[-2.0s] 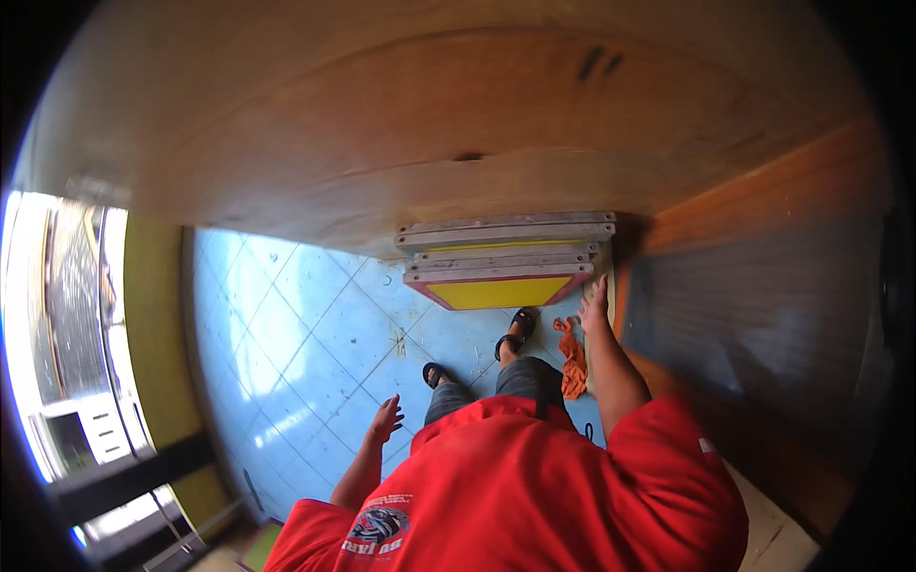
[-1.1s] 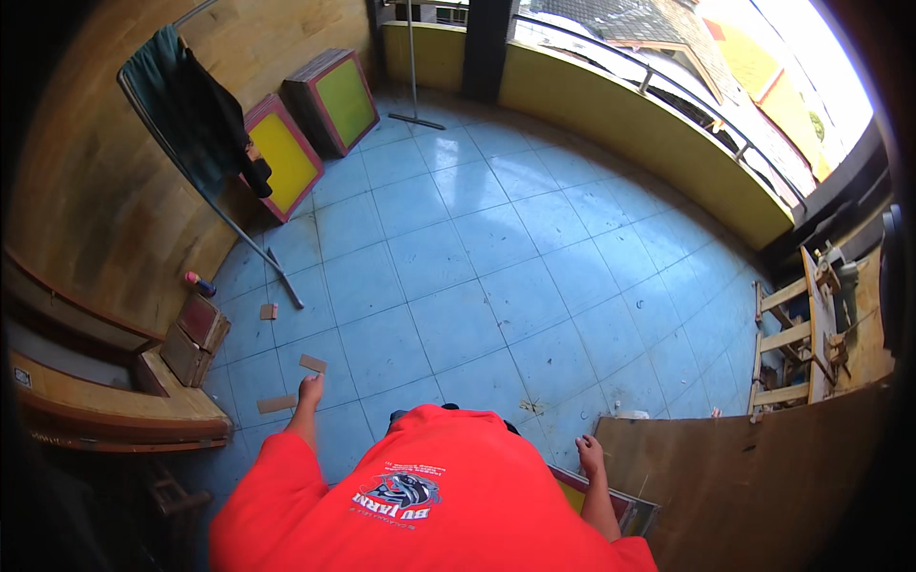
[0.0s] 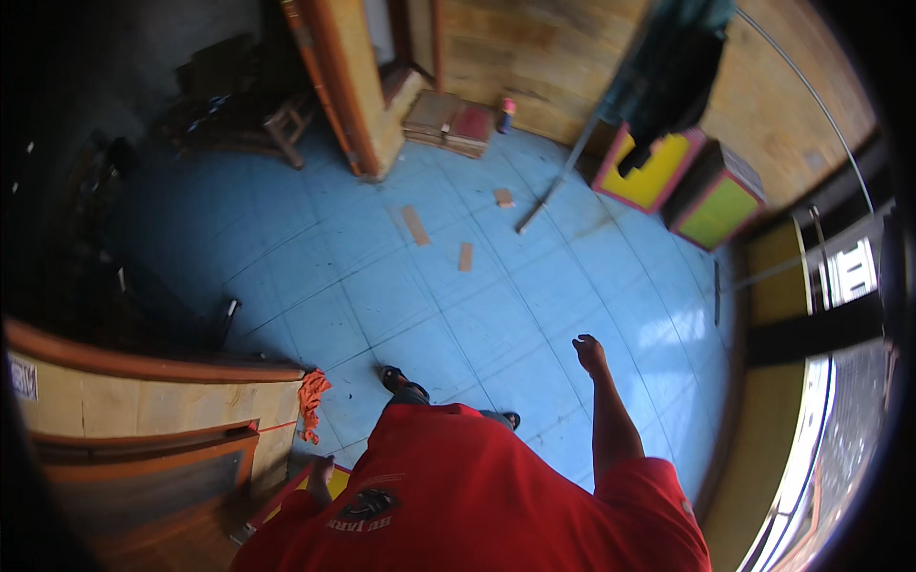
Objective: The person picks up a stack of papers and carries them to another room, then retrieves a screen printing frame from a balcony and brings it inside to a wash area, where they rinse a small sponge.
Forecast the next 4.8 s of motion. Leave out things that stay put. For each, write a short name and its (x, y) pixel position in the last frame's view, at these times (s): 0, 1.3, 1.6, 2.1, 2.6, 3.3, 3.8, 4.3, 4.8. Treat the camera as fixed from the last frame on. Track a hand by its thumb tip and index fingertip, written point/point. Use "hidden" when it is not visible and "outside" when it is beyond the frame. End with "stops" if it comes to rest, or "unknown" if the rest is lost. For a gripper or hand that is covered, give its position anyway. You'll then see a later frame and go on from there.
left hand: (333, 455)/(332, 459) (287, 325)/(293, 324) (270, 304)/(279, 314) (192, 223)/(192, 233) (183, 243)/(188, 246) (126, 227)/(127, 234) (145, 203)/(146, 206) (135, 209)/(134, 212) (120, 173)/(120, 177)
right hand: (569, 343)/(575, 339) (317, 161)/(321, 157) (270, 169)/(273, 166) (301, 175)/(309, 173) (215, 125)/(218, 123) (205, 150)/(210, 149) (178, 139)/(181, 138) (160, 142)/(162, 141) (165, 139)/(168, 138)

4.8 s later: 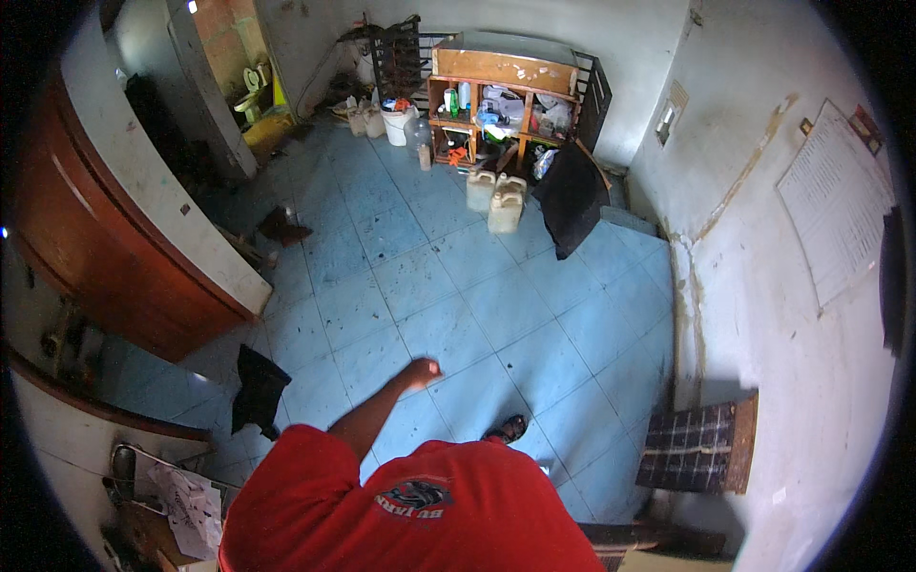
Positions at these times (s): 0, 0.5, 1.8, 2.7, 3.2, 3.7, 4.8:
left hand: (447, 379)/(437, 378) (424, 418)/(429, 415) (559, 304)/(562, 303) (496, 332)/(500, 331) (514, 346)/(517, 343) (507, 351)/(507, 351) (506, 359)/(507, 355)
right hand: (550, 517)/(552, 519) (660, 326)/(662, 324) (684, 258)/(684, 259) (630, 288)/(629, 289) (607, 264)/(605, 267) (620, 272)/(620, 274) (620, 266)/(619, 267)

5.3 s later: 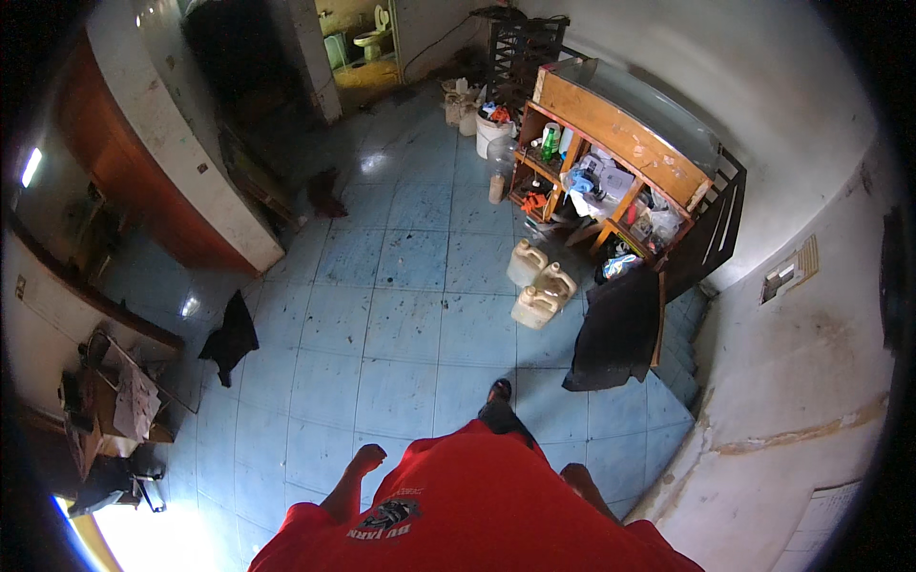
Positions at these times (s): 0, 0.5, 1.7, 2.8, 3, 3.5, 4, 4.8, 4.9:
left hand: (386, 461)/(389, 456) (373, 355)/(377, 353) (323, 180)/(324, 180) (314, 105)/(312, 106) (326, 117)/(325, 118) (334, 105)/(335, 109) (329, 81)/(329, 84) (348, 73)/(348, 77) (347, 76)/(347, 80)
right hand: (562, 478)/(563, 477) (573, 398)/(573, 396) (484, 186)/(487, 188) (413, 94)/(415, 97) (425, 96)/(427, 98) (414, 50)/(413, 51) (411, 79)/(414, 80) (405, 40)/(407, 42) (404, 41)/(406, 43)

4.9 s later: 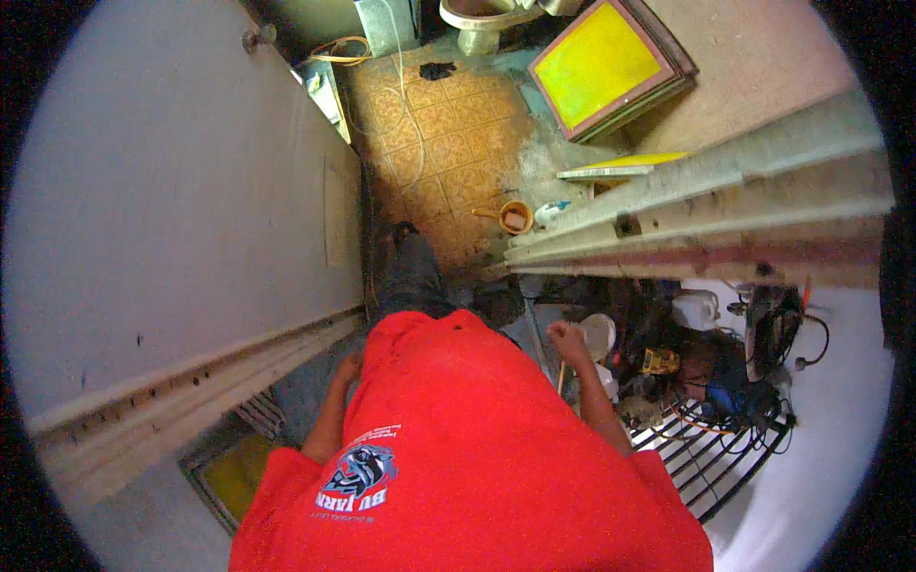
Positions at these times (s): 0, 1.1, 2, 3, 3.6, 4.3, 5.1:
orange plastic water dipper: (515, 217) (515, 217) (519, 221) (461, 23) outside outside outside
small white sponge: (514, 220) (514, 220) (514, 220) (454, 95) (438, 73) (578, 51) (613, 159)
left hand: (367, 358)/(367, 357) (426, 182)/(424, 181) (491, 234)/(487, 232) (423, 58)/(417, 65) (437, 17)/(430, 33) outside outside
right hand: (550, 330)/(553, 330) (454, 259)/(473, 256) (459, 264)/(491, 258) (463, 32)/(460, 20) (448, 2)/outside outside (619, 66)/(614, 67)

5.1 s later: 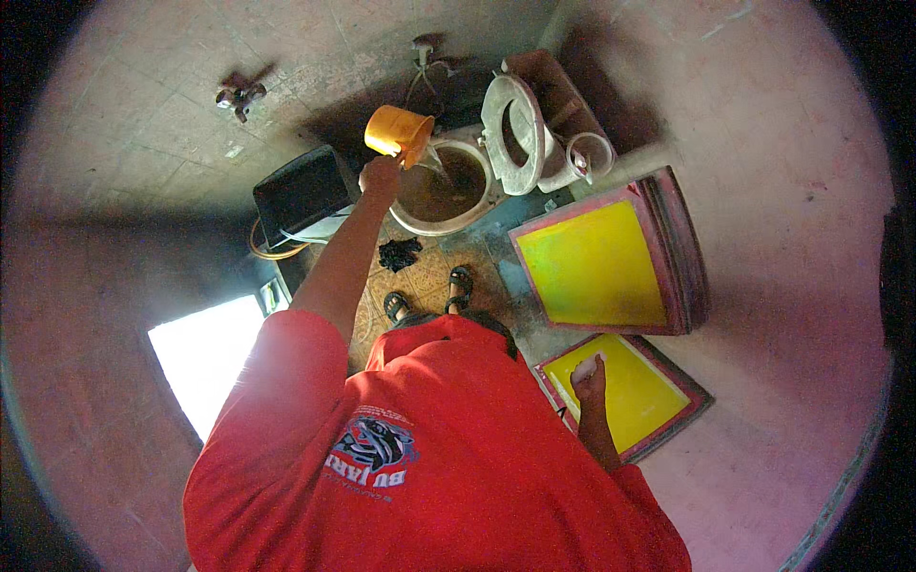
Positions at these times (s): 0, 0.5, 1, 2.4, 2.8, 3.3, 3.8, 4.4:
orange plastic water dipper: (399, 134) (430, 92) (302, 184) (308, 194) stops
small white sponge: (584, 370) (600, 341) (604, 307) (499, 135) (499, 133) (490, 113) (394, 117) (321, 176)
left hand: (395, 166)/(392, 167) (391, 150)/(389, 142) (323, 217)/(319, 217) (384, 450)/(396, 449) (377, 454)/(389, 449) (365, 438)/(372, 435) (275, 355)/(279, 349) (250, 184)/(255, 185)
right hand: (601, 357)/(594, 361) (616, 325)/(608, 326) (607, 295)/(596, 297) (462, 113)/(463, 126) (467, 116)/(468, 123) (449, 96)/(441, 109) (314, 133)/(298, 144) (233, 136)/(248, 116)

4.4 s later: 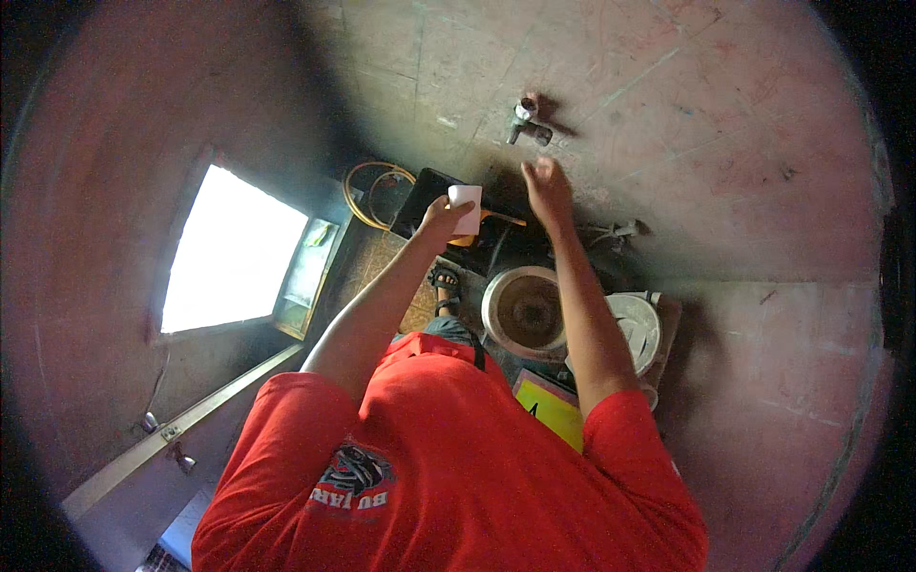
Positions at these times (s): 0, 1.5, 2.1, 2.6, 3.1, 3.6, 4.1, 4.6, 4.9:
small white sponge: (465, 209) (490, 160) (480, 163) (493, 162) (492, 165) (494, 161) (493, 163) (485, 175) (487, 170)
left hand: (474, 204)/(467, 201) (489, 159)/(487, 163) (487, 159)/(496, 165) (508, 175)/(502, 165) (496, 198)/(495, 186) (504, 179)/(493, 165) (498, 165)/(493, 164) (479, 161)/(482, 163) (484, 160)/(486, 161)
right hand: (521, 164)/(538, 161) (495, 159)/(486, 158) (485, 166)/(484, 171) (491, 168)/(488, 165) (501, 165)/(493, 164) (499, 163)/(488, 164) (490, 169)/(486, 169) (495, 165)/(488, 168) (496, 162)/(493, 165)

